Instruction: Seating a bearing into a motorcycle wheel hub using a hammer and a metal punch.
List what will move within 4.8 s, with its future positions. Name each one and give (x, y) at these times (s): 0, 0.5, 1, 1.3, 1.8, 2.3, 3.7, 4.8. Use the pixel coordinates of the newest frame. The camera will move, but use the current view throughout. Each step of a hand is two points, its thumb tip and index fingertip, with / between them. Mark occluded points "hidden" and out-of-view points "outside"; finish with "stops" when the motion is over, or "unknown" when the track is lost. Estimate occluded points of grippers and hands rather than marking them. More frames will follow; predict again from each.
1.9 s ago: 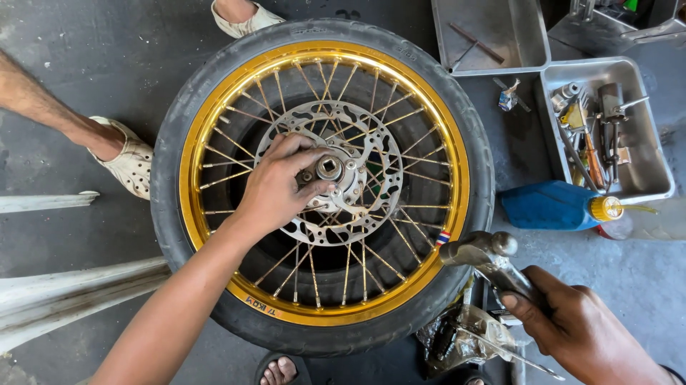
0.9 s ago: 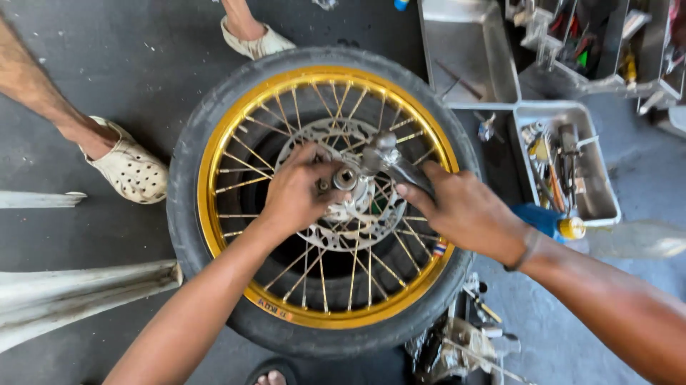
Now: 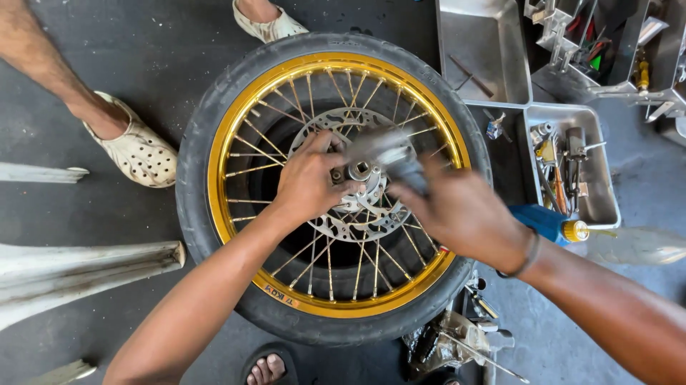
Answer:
ball-peen hammer: (405, 169) (408, 159) (435, 147) (436, 162) (454, 120) (447, 133) (422, 189) (479, 302)
steel socket punch: (360, 169) (355, 172) (355, 169) (355, 170) (355, 172) (355, 172) (353, 171) (407, 301)
left hand: (360, 191)/(354, 166) (355, 190)/(354, 159) (352, 189)/(355, 156) (352, 190)/(355, 158) (352, 192)/(356, 159) (345, 194)/(360, 152) (350, 182)/(356, 154) (407, 308)/(409, 291)
right hand: (400, 190)/(422, 166) (402, 184)/(426, 182) (426, 175)/(446, 174) (428, 190)/(445, 191) (429, 158)/(441, 164) (436, 163)/(455, 177) (420, 212)/(438, 207) (478, 310)/(476, 285)

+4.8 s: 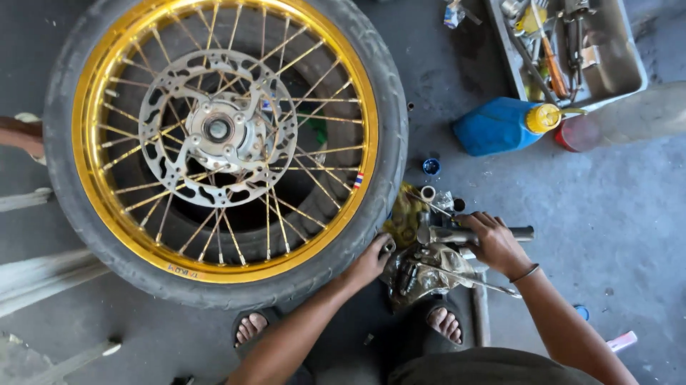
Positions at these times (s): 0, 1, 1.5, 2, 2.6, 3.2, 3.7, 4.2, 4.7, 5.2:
ball-peen hammer: (463, 235) hidden hidden hidden (453, 256) stops
steel socket punch: (387, 247) (345, 302) (353, 278) (363, 274) (356, 299) hidden hidden (347, 293) (347, 293) hidden
gold-rimmed motorcycle wheel: (225, 137) (225, 137) (225, 137) (225, 137) (243, 144) (188, 148) (198, 141) (227, 145) (235, 138) (235, 138)
steel axle bolt: hidden hidden hidden hidden hidden hidden (159, 65) (174, 83) (185, 101) (161, 95)
left hand: (388, 253)/(388, 236) (218, 145)/(222, 129) (218, 143)/(210, 117) (219, 162)/(205, 128) (252, 304)/(289, 263) (186, 384)/(215, 261) (189, 381)/(216, 273) (212, 346)/(246, 267) (109, 136)/(50, 54) (144, 54)/(114, 31)
right hand: (469, 243)/(461, 217) (362, 305)/(366, 297) (365, 294)/(363, 281) (377, 281)/(381, 275) (362, 314)/(351, 287) (280, 277)/(278, 276) (239, 220)/(223, 219) (248, 165)/(228, 149) (254, 165)/(234, 150) (282, 160)/(248, 162)

